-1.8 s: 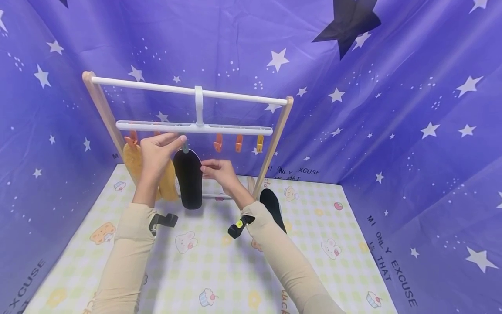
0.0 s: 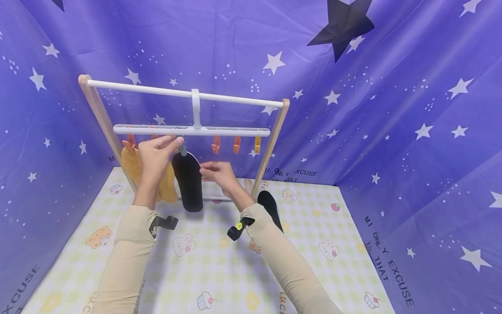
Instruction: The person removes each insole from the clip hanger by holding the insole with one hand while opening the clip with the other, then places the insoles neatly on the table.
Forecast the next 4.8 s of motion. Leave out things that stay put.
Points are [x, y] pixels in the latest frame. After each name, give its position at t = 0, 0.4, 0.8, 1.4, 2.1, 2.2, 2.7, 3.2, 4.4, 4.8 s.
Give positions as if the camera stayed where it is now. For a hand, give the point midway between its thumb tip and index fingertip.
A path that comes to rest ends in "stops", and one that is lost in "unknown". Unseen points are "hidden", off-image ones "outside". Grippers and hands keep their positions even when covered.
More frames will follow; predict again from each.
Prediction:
black insole: [188, 181] [189, 181] [190, 182] [190, 182] [193, 182] [194, 182] [201, 182] [208, 183] [241, 183] [253, 184]
right hand: [205, 169] [206, 169] [206, 169] [207, 169] [211, 169] [212, 169] [219, 169] [227, 170] [262, 172] [274, 172]

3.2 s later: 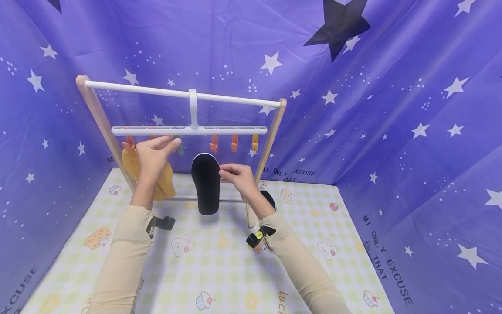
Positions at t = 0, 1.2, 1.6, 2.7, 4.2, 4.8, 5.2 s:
black insole: [206, 183] [239, 183] [251, 183] [271, 193] [270, 212] stops
right hand: [225, 170] [260, 172] [272, 172] [290, 178] [285, 193] [283, 197] [283, 198]

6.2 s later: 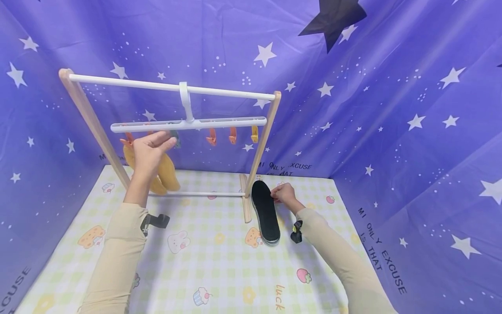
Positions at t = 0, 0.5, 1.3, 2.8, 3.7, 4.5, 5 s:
black insole: [265, 210] [266, 212] [265, 212] [264, 214] [254, 205] stops
left hand: [178, 135] [178, 135] [179, 135] [179, 135] [179, 137] [150, 137] [157, 136]
right hand: [278, 195] [278, 198] [279, 199] [280, 200] [279, 176] [266, 148] [222, 157]

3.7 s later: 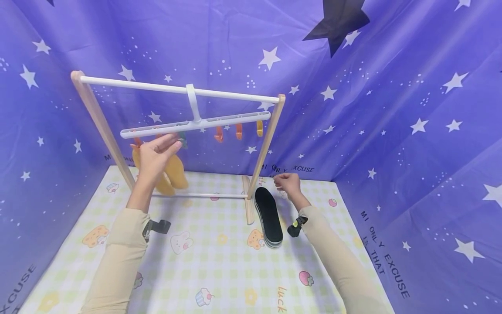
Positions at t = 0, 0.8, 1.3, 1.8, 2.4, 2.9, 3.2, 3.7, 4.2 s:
left hand: [184, 138] [156, 138] [162, 137] [167, 134] [170, 137] [167, 136] stops
right hand: [282, 178] [270, 150] [227, 158] [200, 155] [186, 157] [185, 161] stops

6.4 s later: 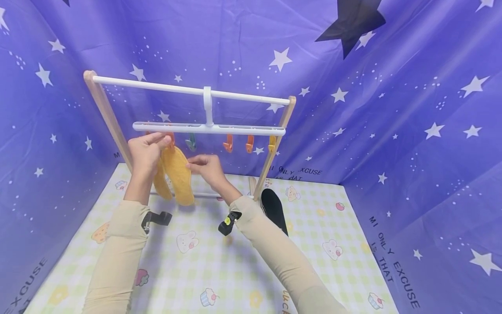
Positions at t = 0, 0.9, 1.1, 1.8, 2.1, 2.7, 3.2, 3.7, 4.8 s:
yellow insole: [178, 174] [180, 175] [180, 175] [183, 176] [184, 177] [188, 180] [194, 180] [206, 183] [252, 186]
right hand: [192, 164] [193, 164] [194, 164] [197, 165] [198, 165] [201, 168] [209, 168] [222, 171] [270, 176]

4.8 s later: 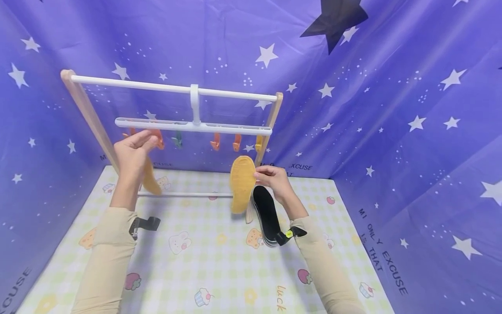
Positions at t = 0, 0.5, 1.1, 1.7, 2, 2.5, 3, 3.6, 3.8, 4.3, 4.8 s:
yellow insole: [242, 184] [261, 188] [270, 200] [268, 207] [268, 207] [267, 209] stops
right hand: [260, 173] [280, 175] [285, 182] [281, 187] [281, 188] [279, 190] [278, 192] [277, 194] stops

